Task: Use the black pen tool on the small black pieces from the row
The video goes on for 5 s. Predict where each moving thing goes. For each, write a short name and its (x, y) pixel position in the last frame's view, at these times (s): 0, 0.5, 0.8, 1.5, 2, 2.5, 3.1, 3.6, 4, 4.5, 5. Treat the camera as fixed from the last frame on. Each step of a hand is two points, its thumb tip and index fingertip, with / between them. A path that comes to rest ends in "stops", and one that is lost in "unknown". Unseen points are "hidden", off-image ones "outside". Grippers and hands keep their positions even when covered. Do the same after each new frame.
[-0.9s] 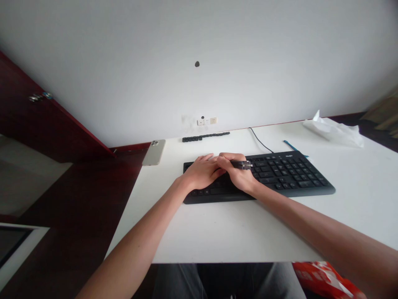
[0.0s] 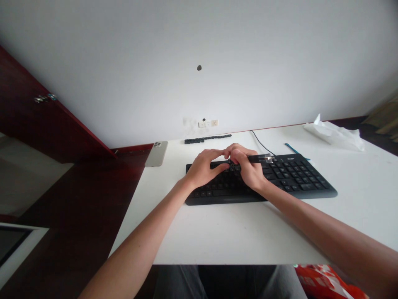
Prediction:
black pen-shaped keycap puller: (254, 159) (249, 154) (243, 153) (187, 132) (179, 138) (179, 137) (180, 136) (179, 136) (176, 136) stops
small black keycap: hidden hidden hidden hidden hidden hidden (236, 153) (235, 153) (229, 155) (227, 153) (224, 151)
left hand: (229, 165)/(230, 156) (235, 170)/(233, 164) (231, 166)/(226, 165) (185, 140)/(188, 146) (185, 144)/(188, 149) (185, 146)/(189, 147) (182, 143)/(184, 144) (182, 143)/(183, 144) (179, 143)/(180, 144) stops
right hand: (233, 150)/(234, 165) (235, 143)/(233, 162) (228, 148)/(226, 156) (223, 171)/(222, 170) (222, 172)/(221, 170) (220, 169)/(219, 167) (238, 154)/(232, 151) (238, 154)/(237, 152) (236, 153)/(233, 154) (228, 154)/(227, 154) (224, 150)/(221, 152)

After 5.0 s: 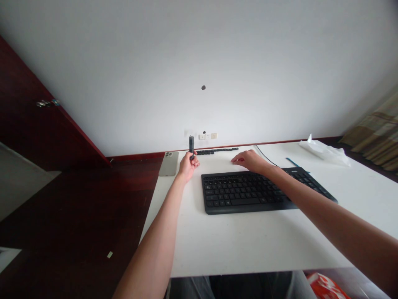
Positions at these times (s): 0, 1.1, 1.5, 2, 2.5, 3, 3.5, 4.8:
black pen-shaped keycap puller: (192, 147) (190, 148) (190, 147) (191, 147) (201, 144) (236, 160) (248, 157) (251, 156)
small black keycap: (234, 163) (234, 161) (218, 155) (215, 153) stops
left hand: (193, 153)/(195, 154) (193, 153)/(195, 153) (193, 153)/(194, 154) (193, 153)/(195, 154) (203, 149)/(207, 152) (237, 168)/(236, 166) (233, 168)/(230, 176) (236, 169)/(234, 178)
right hand: (235, 161)/(232, 163) (239, 162)/(234, 162) (222, 155)/(218, 156) (218, 153)/(216, 153) (235, 161)/(235, 163) (243, 166)/(235, 165) (249, 157)/(243, 157) (244, 164)/(236, 162)

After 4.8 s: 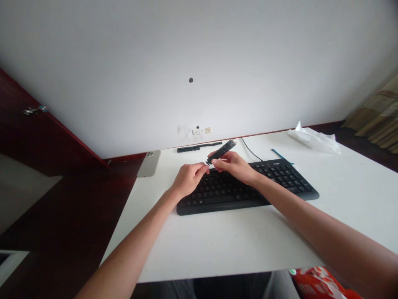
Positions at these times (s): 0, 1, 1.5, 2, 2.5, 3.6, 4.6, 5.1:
black pen-shaped keycap puller: (221, 152) (225, 150) (223, 152) (225, 151) (225, 151) (225, 150) (218, 157) (226, 166)
left hand: (207, 166)/(208, 175) (213, 181)/(216, 178) (207, 176)/(213, 174) (209, 178)/(214, 176) (211, 183)/(216, 179) (214, 183)/(217, 179) (210, 180)/(214, 179) (210, 180)/(213, 182)
right hand: (212, 161)/(209, 158) (218, 158)/(218, 159) (217, 161)/(216, 163) (217, 161)/(219, 164) (218, 162)/(219, 163) (218, 161)/(219, 162) (214, 173)/(220, 176) (214, 173)/(222, 178)

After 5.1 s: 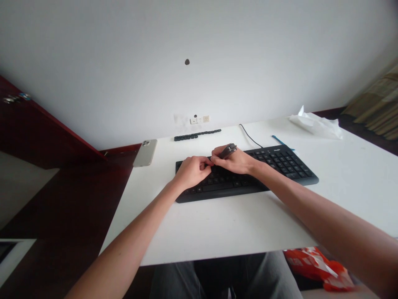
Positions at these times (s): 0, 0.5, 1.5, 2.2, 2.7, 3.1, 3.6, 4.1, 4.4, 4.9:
black pen-shaped keycap puller: (226, 153) (224, 151) (228, 157) (232, 157) (239, 154) (230, 137) (234, 136) (233, 138) (207, 128) (172, 117)
left hand: (209, 168)/(212, 170) (211, 168)/(211, 162) (218, 164)/(226, 157) (219, 163)/(223, 164) (223, 163)/(227, 163) (222, 161)/(223, 146) (227, 158)/(221, 142) (222, 153)/(223, 149) (201, 139)/(205, 142) (174, 130)/(183, 133)
right hand: (212, 160)/(221, 165) (206, 148)/(214, 162) (209, 150)/(217, 165) (212, 149)/(215, 163) (218, 141)/(232, 156) (218, 138)/(222, 141) (223, 130)/(213, 150) (231, 125)/(214, 146) (211, 152)/(210, 143) (218, 151)/(218, 153)

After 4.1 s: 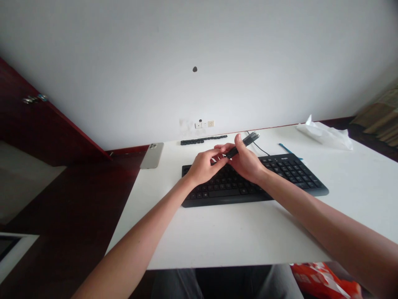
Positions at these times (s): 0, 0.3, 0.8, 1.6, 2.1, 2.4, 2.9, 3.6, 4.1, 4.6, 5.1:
black pen-shaped keycap puller: (241, 145) (215, 135) (181, 122) (181, 126) (179, 126) (176, 126) (179, 126) (184, 127) (238, 144) (259, 137) (248, 142)
small black keycap: hidden hidden hidden (234, 154) (229, 151) (214, 146) (207, 141) stops
left hand: (229, 160)/(230, 156) (209, 145)/(212, 147) (183, 135)/(191, 138) (183, 139)/(189, 143) (181, 139)/(188, 145) (179, 139)/(185, 144) (181, 138)/(188, 145) (184, 139)/(190, 147) (221, 156)/(220, 165) (226, 166)/(226, 166) (223, 173)/(228, 170)
right hand: (240, 133)/(221, 153) (219, 158)/(217, 149) (225, 157)/(224, 159) (236, 154)/(234, 154) (232, 152)/(230, 152) (217, 146)/(214, 147) (208, 142)/(206, 141) (241, 147)/(240, 148) (233, 160)/(223, 143) (242, 138)/(239, 141) (236, 147)/(234, 152)

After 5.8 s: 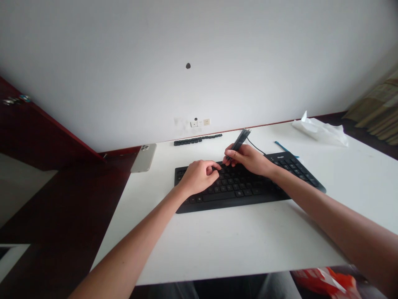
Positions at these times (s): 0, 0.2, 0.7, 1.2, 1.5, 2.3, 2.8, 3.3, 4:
black pen-shaped keycap puller: (238, 144) (237, 144) (237, 144) (237, 144) (235, 144) (229, 152) (231, 155) (236, 163) (240, 168)
left hand: (215, 173)/(221, 173) (214, 171)/(219, 170) (222, 182)/(228, 190) (217, 174)/(224, 172) (219, 177)/(223, 174) (214, 172)/(219, 174) (219, 173)/(218, 173) (222, 173)/(222, 166) (231, 171)/(242, 168)
right hand: (225, 152)/(225, 158) (225, 151)/(226, 157) (224, 151)/(226, 157) (224, 150)/(226, 155) (222, 150)/(224, 158) (221, 164)/(221, 167) (218, 163)/(220, 167) (216, 168)/(218, 166) (219, 166)/(231, 178)

